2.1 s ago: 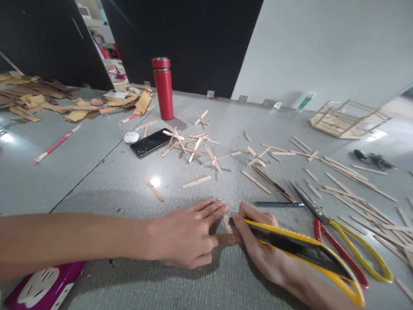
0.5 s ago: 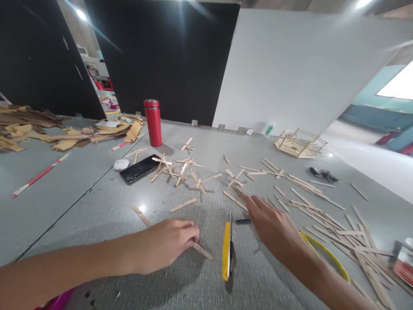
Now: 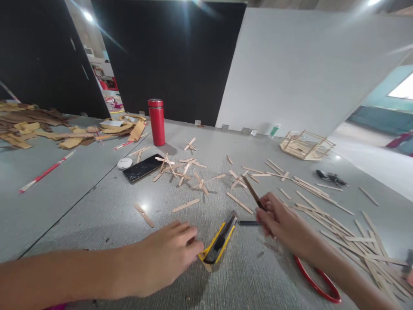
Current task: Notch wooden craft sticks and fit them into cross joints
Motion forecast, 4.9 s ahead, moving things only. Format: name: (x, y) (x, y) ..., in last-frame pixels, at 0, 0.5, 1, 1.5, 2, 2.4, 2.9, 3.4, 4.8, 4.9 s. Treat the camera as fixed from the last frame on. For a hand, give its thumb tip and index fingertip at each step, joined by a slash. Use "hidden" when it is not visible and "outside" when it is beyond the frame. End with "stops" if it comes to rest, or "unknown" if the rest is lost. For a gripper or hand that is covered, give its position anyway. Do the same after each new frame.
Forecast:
slim gold craft knife: (254, 195) (233, 200) (232, 231) (228, 239) (232, 240) (215, 248) stops
wooden craft stick: (206, 263) (205, 251) (206, 248) (207, 243) (204, 247) (204, 250) (202, 240) stops
craft stick cross joint: (237, 179) (237, 179) (237, 179) (237, 179) (237, 179) (237, 179) (214, 192) (202, 218) stops
left hand: (186, 260)/(197, 256) (181, 275)/(206, 258) (172, 271)/(213, 258) (172, 268)/(213, 251) (191, 250)/(203, 250) (193, 243)/(203, 247) (190, 210)/(190, 182) (198, 219)/(204, 220) (200, 228)/(191, 197) (204, 227)/(196, 213)
right hand: (255, 209)/(257, 215) (235, 210)/(237, 202) (235, 237)/(227, 243) (213, 239)/(215, 256) (219, 240)/(212, 237) (237, 204)/(231, 197) (225, 194)/(222, 201) (214, 219)/(208, 228) (216, 230)/(207, 225) (216, 230)/(206, 225)

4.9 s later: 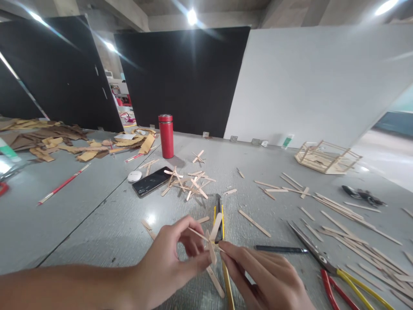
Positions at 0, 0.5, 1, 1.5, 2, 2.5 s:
craft stick cross joint: (212, 242) (216, 253) (213, 239) (212, 245) (212, 242) (212, 236)
left hand: (214, 255)/(205, 236) (215, 260)/(207, 218) (205, 239)/(206, 236) (202, 247)/(202, 243) (202, 248)/(204, 238) (220, 261)/(217, 251)
right hand: (228, 258)/(217, 253) (224, 239)/(226, 255) (225, 233)/(220, 245) (222, 237)/(222, 265) (226, 236)/(220, 256) (224, 238)/(218, 240)

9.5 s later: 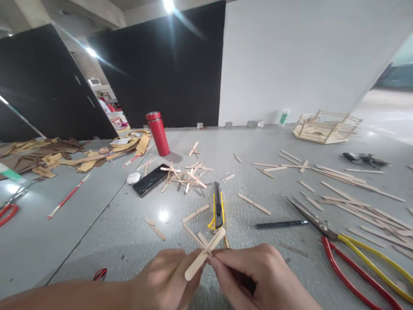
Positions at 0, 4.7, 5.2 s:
craft stick cross joint: (206, 251) (210, 237) (197, 212)

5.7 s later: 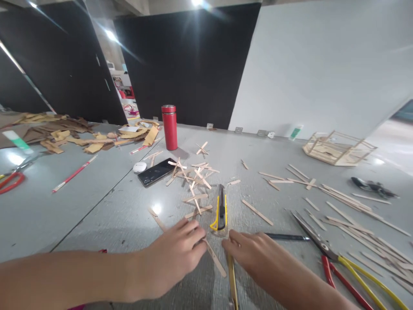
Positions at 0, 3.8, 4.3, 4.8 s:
wooden craft stick: (215, 257) (287, 239) (279, 235) (250, 269)
red and yellow handled scissors: (331, 256) hidden hidden (355, 272)
left hand: (194, 256)/(206, 255) (225, 243)/(260, 232) (227, 234)/(262, 237) (229, 238)/(240, 246)

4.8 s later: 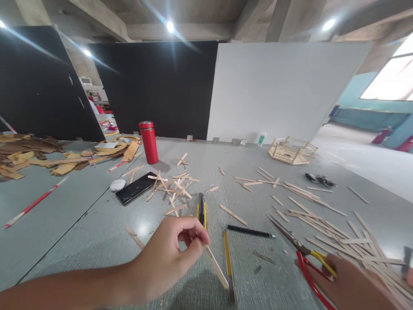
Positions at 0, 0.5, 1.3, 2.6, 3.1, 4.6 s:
large yellow utility knife: (201, 212) (201, 212) (201, 212) (201, 212) (195, 207) (223, 257)
wooden craft stick: (216, 265) (201, 271) (208, 285) (204, 269) (203, 266) hidden
red and yellow handled scissors: (305, 252) (296, 244) (299, 251) stops
black pen: (250, 232) (250, 232) (233, 228) (230, 227) hidden (238, 229)
left hand: (201, 241)/(211, 247) (183, 277)/(195, 287) (180, 293)/(193, 277) outside/(209, 291) outside/(215, 289) unknown
right hand: (303, 257)/(325, 284) (324, 272)/(298, 262) (263, 241)/(238, 231) (249, 235)/(227, 225) (212, 209)/(199, 205) (210, 249)/(212, 261)

